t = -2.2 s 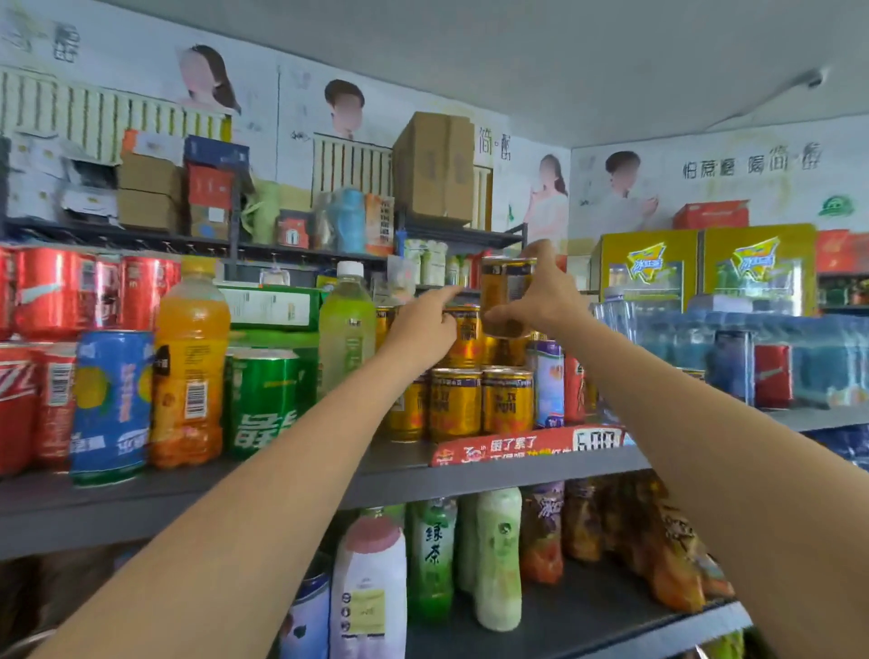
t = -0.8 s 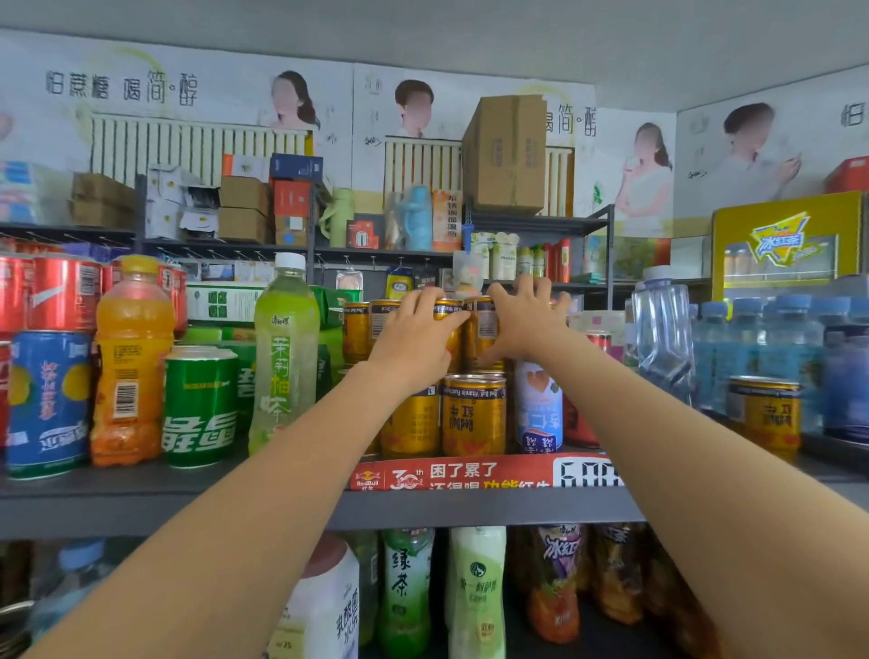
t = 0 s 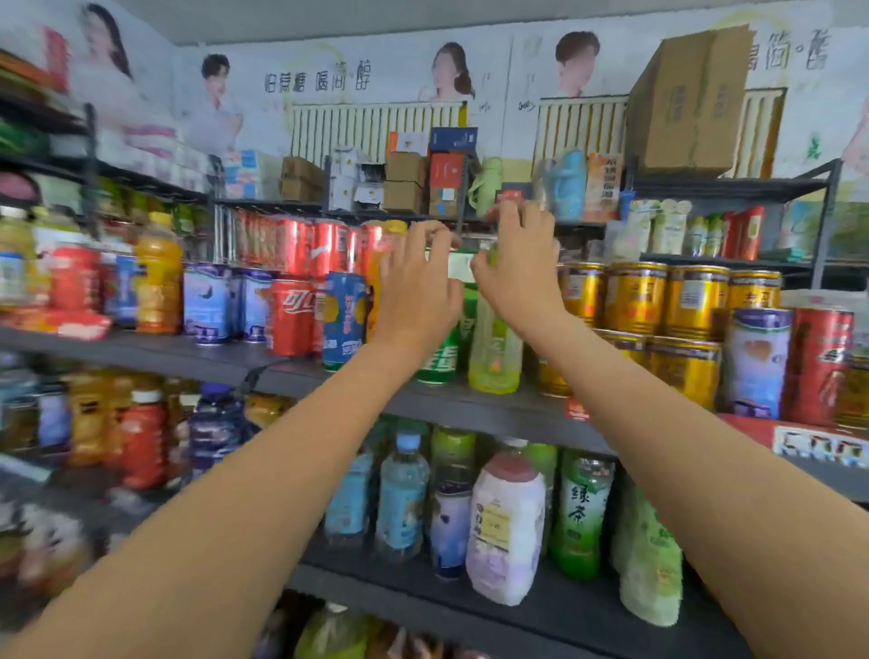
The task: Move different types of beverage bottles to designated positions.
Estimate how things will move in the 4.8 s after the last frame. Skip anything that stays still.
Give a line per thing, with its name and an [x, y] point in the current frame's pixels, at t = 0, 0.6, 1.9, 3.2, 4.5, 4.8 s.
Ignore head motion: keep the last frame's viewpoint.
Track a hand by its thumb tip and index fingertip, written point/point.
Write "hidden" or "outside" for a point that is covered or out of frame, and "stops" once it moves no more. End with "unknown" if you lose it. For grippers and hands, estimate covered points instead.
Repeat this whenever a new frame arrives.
gold Red Bull can: hidden hidden [10, 416] outside outside outside
gold Red Bull can: hidden hidden [19, 413] [25, 422] [12, 419] outside
left hand: [442, 282]/[450, 250] outside outside outside outside outside
right hand: [481, 248]/[491, 212] outside outside outside/[32, 378] outside/[23, 380] outside

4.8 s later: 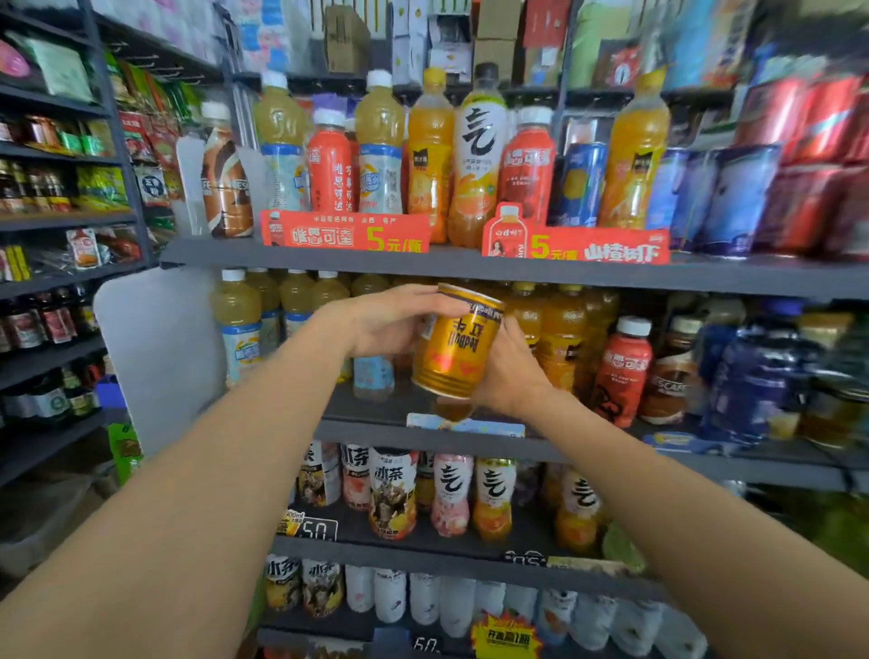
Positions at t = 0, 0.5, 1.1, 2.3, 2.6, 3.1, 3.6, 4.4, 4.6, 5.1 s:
gold Red Bull can: [456, 342] outside outside outside outside outside stops
gold Red Bull can: [459, 397] outside outside outside outside outside outside stops
left hand: [469, 319]/[481, 312] outside outside outside outside outside outside outside outside outside
right hand: [427, 393]/[450, 336] outside outside outside outside outside outside outside outside outside

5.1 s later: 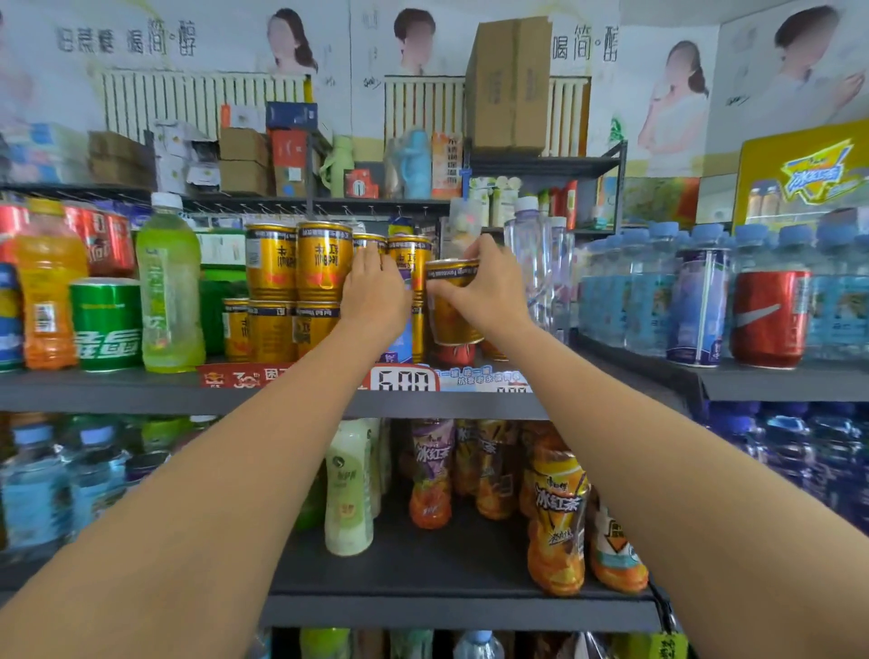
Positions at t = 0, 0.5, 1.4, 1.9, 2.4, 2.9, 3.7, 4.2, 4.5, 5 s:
gold Red Bull can: [454, 302] [442, 333] [391, 323] stops
blue and white almond drink can: [398, 319] [396, 316] [407, 246] [578, 316] [559, 330] stops
clear water bottle with white cap: [530, 272] [530, 272] [530, 272] [531, 290] [528, 291] [523, 281] [569, 295] [572, 294] [577, 291] [583, 293]
left hand: [408, 282]/[381, 245] [415, 281]/[400, 266] [424, 192]/[400, 176] [520, 254]/[518, 225] [508, 259]/[519, 233] [517, 246]/[508, 203] [545, 248]/[544, 236] [547, 246]/[551, 250] [540, 254]/[540, 260] [553, 257]/[557, 256]
right hand: [429, 278]/[463, 258] [420, 320]/[451, 306] [433, 256]/[459, 223] [557, 303]/[578, 256] [533, 270]/[556, 252] [510, 250]/[507, 188] [542, 262]/[549, 217] [558, 289]/[536, 246] [561, 288]/[546, 250] [572, 230]/[573, 229]

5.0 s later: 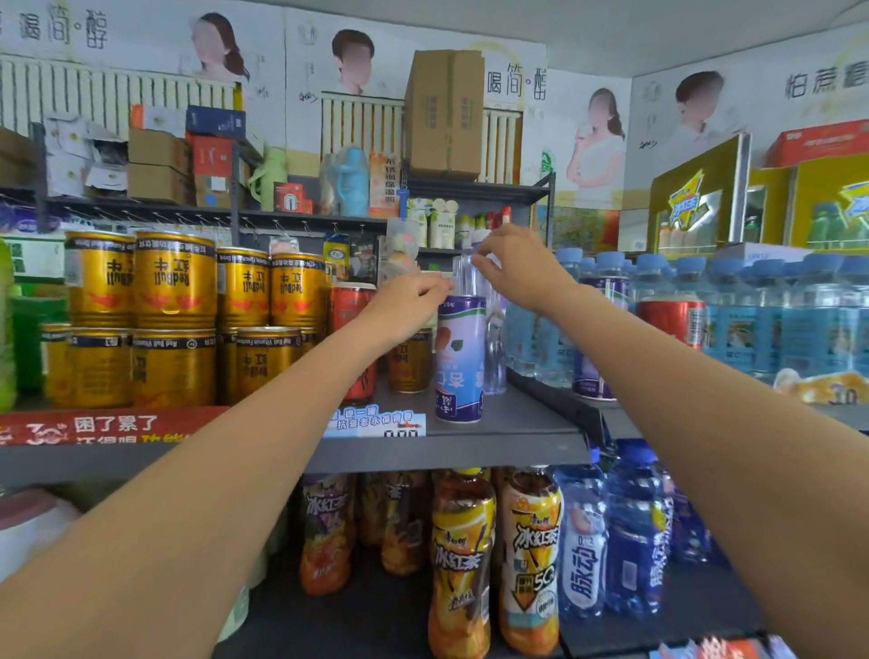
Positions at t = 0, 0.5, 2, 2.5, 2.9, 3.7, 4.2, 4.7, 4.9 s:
blue and white almond drink can: [460, 359] [423, 347] hidden outside outside outside outside hidden hidden
left hand: [450, 279]/[459, 278] [377, 281]/[384, 263] unknown
right hand: [471, 251]/[476, 250] [392, 308]/[415, 282] unknown

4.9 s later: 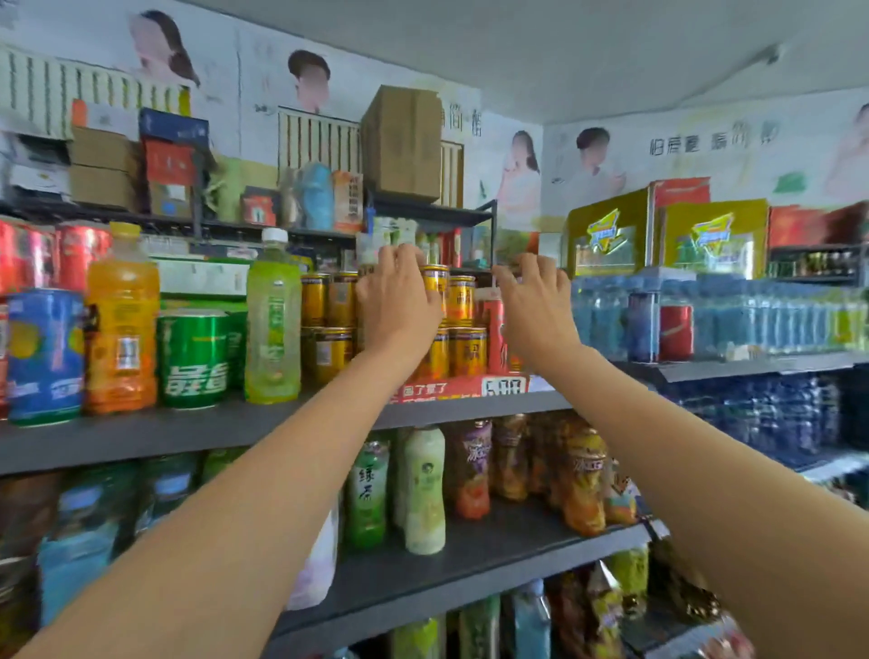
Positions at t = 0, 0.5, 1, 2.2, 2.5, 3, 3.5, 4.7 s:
gold Red Bull can: hidden [514, 349] [514, 349] [508, 277] [470, 295] stops
left hand: [426, 282]/[421, 252] [506, 302]/[516, 268] [511, 308]/[518, 275] [476, 296]/[476, 259] [452, 306]/[448, 251] [455, 312]/[455, 253] [469, 319]/[476, 274] [118, 375]/[116, 301]
right hand: [520, 302]/[499, 257] [575, 315]/[555, 287] [528, 331]/[515, 310] [503, 262]/[506, 234] [458, 286]/[457, 256] [450, 303]/[466, 263] [511, 271]/[508, 250] [249, 325]/[299, 265]

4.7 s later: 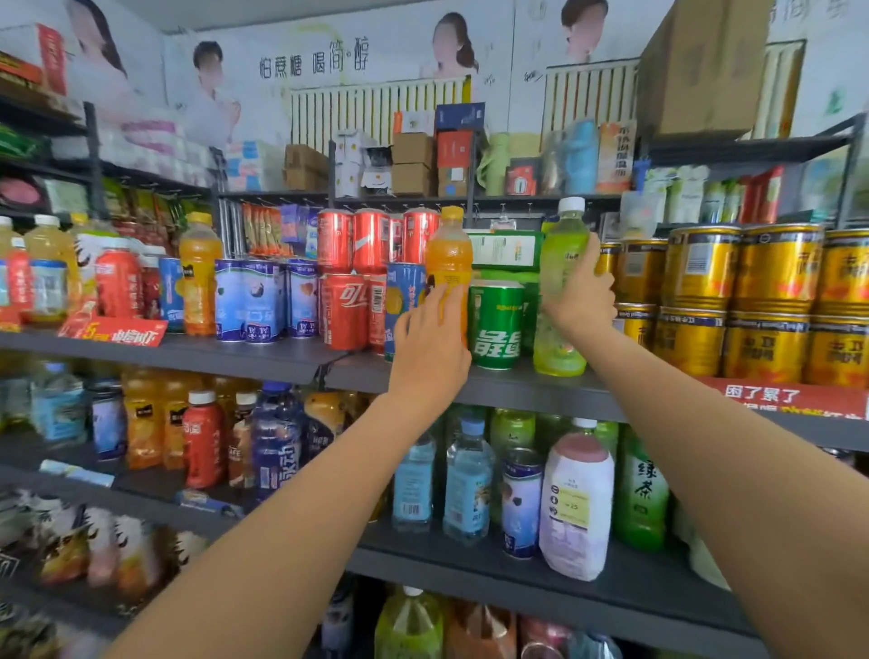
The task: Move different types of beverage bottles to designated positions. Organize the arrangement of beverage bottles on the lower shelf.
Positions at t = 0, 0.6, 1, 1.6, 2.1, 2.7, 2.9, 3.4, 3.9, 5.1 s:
green tea bottle with white cap: [563, 289] [628, 208] [734, 298] [780, 513] [536, 557] [524, 531] [530, 531] [483, 522] [510, 526] [457, 467]
left hand: [454, 334]/[455, 273] [666, 288]/[583, 223] [771, 372]/[672, 284] [829, 554]/[728, 448] [564, 596]/[535, 533] [530, 566]/[522, 502] [537, 567]/[529, 511] [494, 553]/[487, 503] [521, 558]/[512, 509] [461, 489]/[466, 437]
right hand: [545, 297]/[600, 233] [592, 241]/[672, 136] [694, 309]/[743, 248] [789, 503]/[789, 443] [606, 567]/[618, 542] [561, 497]/[573, 497] [577, 493]/[596, 488] [557, 503]/[611, 468] [578, 498]/[615, 477] [429, 424]/[460, 386]

